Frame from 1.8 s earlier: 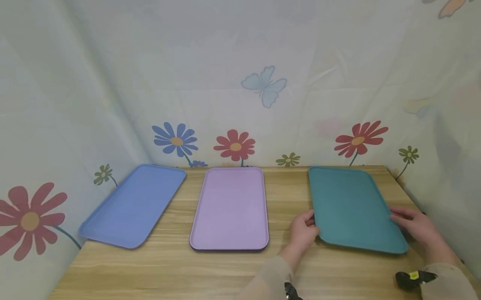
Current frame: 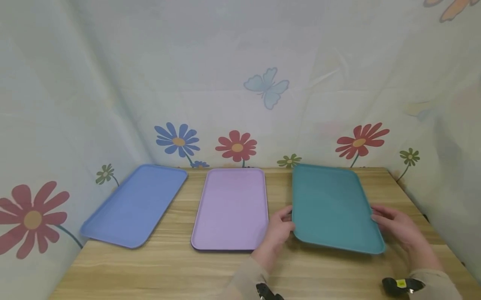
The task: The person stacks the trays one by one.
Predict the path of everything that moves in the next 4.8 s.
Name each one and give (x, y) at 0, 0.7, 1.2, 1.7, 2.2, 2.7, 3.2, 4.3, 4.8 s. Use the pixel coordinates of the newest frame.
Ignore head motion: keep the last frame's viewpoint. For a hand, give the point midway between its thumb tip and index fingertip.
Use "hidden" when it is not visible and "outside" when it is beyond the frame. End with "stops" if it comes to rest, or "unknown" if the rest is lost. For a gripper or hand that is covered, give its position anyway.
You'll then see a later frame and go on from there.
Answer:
teal tray: (333, 206) (319, 200) (305, 199) (292, 199) (278, 200) (263, 200) (248, 199) (233, 203) (233, 204)
left hand: (287, 215) (273, 211) (260, 211) (247, 213) (234, 215) (219, 216) (203, 216) (190, 217) (190, 220)
right hand: (362, 208) (350, 203) (335, 201) (322, 200) (308, 201) (292, 200) (278, 200) (263, 203) (262, 204)

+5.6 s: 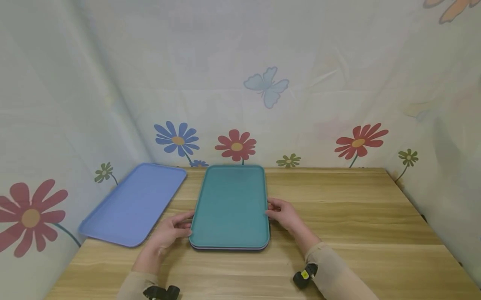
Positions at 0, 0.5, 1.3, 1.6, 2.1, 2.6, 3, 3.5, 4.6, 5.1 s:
blue tray: (136, 203) (136, 203) (136, 203) (136, 203) (136, 203) (136, 203) (136, 203) (136, 203) (145, 208) (147, 211)
left hand: (190, 220) (190, 219) (170, 204) (161, 202) (148, 203) (144, 207) (146, 214) (147, 221) (159, 232) (143, 218)
right hand: (262, 204) (262, 203) (243, 199) (234, 205) (224, 210) (216, 214) (210, 217) (197, 218) (171, 228) (168, 231)

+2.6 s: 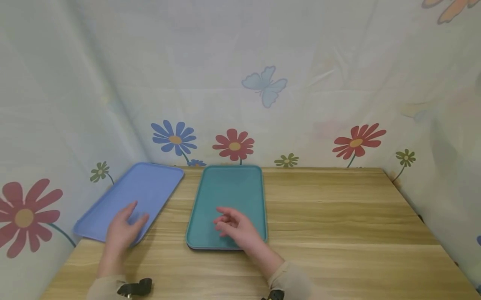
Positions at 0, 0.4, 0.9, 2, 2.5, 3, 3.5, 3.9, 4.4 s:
blue tray: (132, 203) (132, 203) (132, 203) (142, 208) stops
left hand: (140, 207) (143, 214) (144, 221) (156, 232) (139, 218) (125, 211) (111, 210) (108, 211) (112, 214)
right hand: (213, 214) (208, 217) (193, 218) (167, 228) (164, 231) (156, 233) stops

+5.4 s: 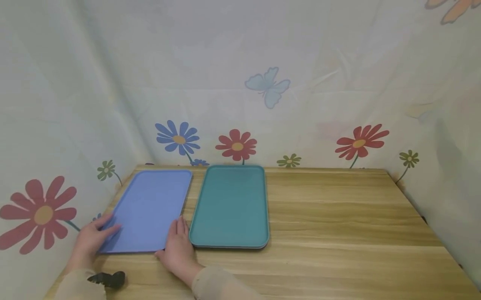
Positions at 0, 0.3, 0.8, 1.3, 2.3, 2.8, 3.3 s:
blue tray: (147, 209) (147, 209) (146, 209) (146, 208) (152, 205) (163, 202) (175, 198)
left hand: (115, 217) (112, 218) (107, 220) (104, 221) (109, 219) (118, 213) (130, 208)
right hand: (163, 232) (163, 230) (163, 227) (164, 225) (174, 221) (188, 217) (202, 214)

